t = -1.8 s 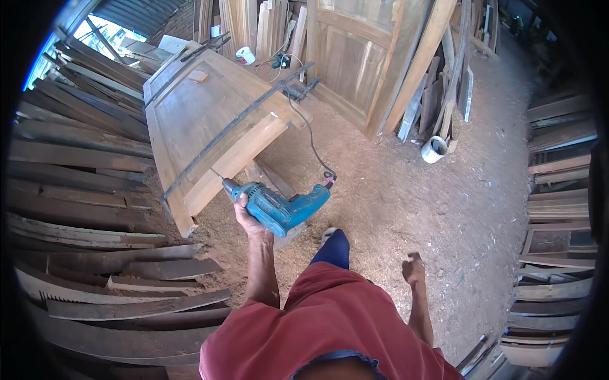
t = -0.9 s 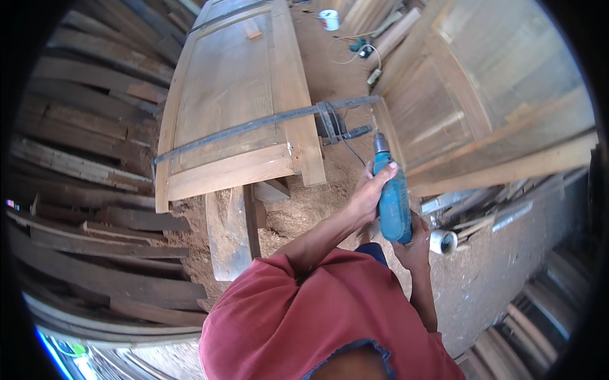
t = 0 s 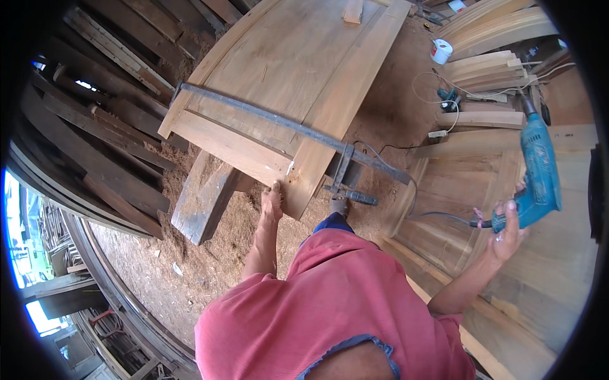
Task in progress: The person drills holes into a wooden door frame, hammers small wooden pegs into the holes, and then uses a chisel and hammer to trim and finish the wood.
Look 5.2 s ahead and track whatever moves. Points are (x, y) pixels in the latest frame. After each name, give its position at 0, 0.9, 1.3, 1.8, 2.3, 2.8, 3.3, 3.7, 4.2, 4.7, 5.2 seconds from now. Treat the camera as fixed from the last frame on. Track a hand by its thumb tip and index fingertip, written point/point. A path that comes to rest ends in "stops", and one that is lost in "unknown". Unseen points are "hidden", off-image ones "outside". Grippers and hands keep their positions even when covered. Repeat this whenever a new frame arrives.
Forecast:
teal corded electric drill: (540, 171) (448, 46) (428, 30) (417, 26) (412, 30) (387, 37) (413, 17) (454, 23) (439, 6) outside outside
left hand: (277, 180)/(281, 182) (275, 188)/(276, 192) (279, 190)/(271, 205) (280, 196)/(279, 208) (276, 197)/(276, 209) (280, 197)/(262, 218) (336, 121)/(311, 118) (356, 109)/(324, 103) (365, 28)/(356, 35) (401, 20)/(391, 14) outside/(415, 9)
right hand: (510, 202)/(521, 183) (451, 71)/(446, 66) (440, 54)/(432, 50) (434, 49)/(425, 43) (427, 49)/(419, 47) (403, 57)/(396, 55) (429, 35)/(423, 35) (462, 40)/(459, 40) (446, 18)/(443, 18) (432, 0)/(436, 4) outside

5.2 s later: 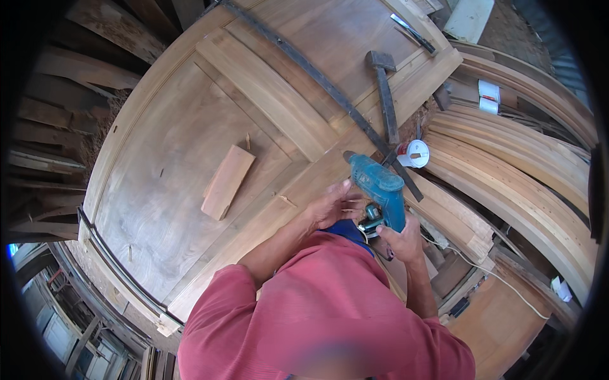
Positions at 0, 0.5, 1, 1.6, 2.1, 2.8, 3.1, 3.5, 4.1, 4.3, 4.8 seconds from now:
teal corded electric drill: (379, 185) (382, 184) (380, 174) (379, 175) (378, 180) (381, 178) (377, 177) (373, 176) (367, 173) (370, 172) (364, 171)
left hand: (350, 184)/(357, 184) (360, 160)/(375, 165) (357, 152)/(370, 155) (357, 149)/(370, 157) (354, 155)/(371, 164) (356, 156)/(374, 164) (354, 153)/(372, 163) (349, 152)/(370, 161) (345, 151)/(365, 157) (347, 150)/(365, 156) (343, 148)/(360, 153)
right hand: (381, 228)/(386, 223) (387, 219)/(394, 214) (393, 203)/(393, 192) (402, 197)/(402, 185) (398, 204)/(399, 187) (397, 198)/(401, 186) (394, 201)/(398, 186) (393, 199)/(396, 183) (390, 193)/(393, 176) (392, 197)/(397, 178) (384, 186)/(387, 170)

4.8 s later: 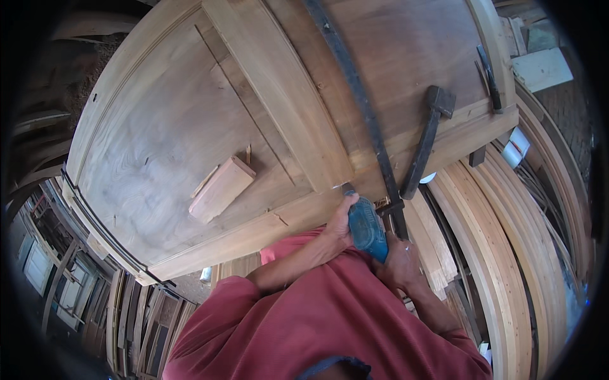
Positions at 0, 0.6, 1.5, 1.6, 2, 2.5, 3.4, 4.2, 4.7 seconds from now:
teal corded electric drill: (365, 225) (377, 247) (363, 252) (360, 252) (358, 251) (361, 251) (356, 246) (350, 229) (387, 246)
left hand: (355, 187)/(371, 197) (364, 210)/(381, 219) (350, 217)/(367, 222) (347, 216)/(365, 222) (344, 215)/(361, 220) (343, 217)/(361, 219) (341, 212)/(358, 214) (332, 200)/(354, 202) (367, 203)/(384, 208)
right hand: (377, 254)/(388, 234) (386, 283)/(398, 266) (376, 287)/(389, 266) (373, 287)/(387, 268) (368, 289)/(385, 262) (368, 288)/(385, 264) (370, 277)/(380, 255) (375, 259)/(377, 236) (402, 283)/(409, 252)

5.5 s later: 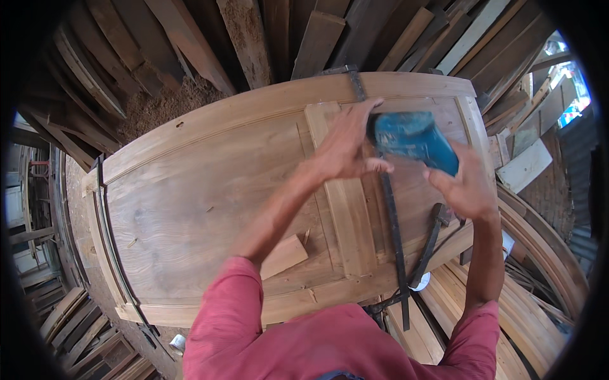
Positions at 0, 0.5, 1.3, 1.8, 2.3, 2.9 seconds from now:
teal corded electric drill: (409, 136) (338, 56) (331, 60) (316, 61) (319, 63) (381, 63)
left hand: (388, 166)/(377, 102) (345, 82)/(332, 45) (341, 85)/(331, 51) (336, 73)/(317, 41) stops
right hand: (431, 171)/(433, 158) (353, 69)/(367, 71) (346, 69)/(359, 71) (338, 64)/(353, 64) (338, 60)/(352, 59) (337, 60)/(352, 57)

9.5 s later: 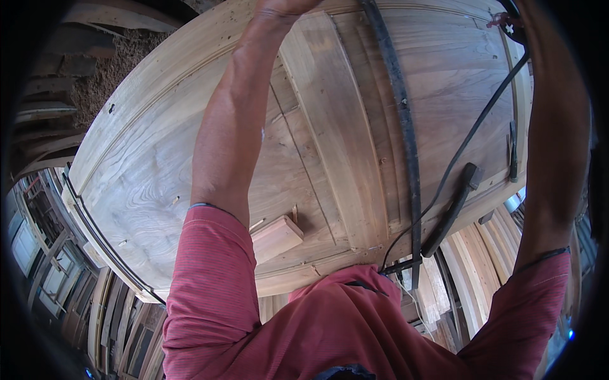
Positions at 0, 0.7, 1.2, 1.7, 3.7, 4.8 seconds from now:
left hand: outside outside outside outside outside (422, 171)/(412, 124)

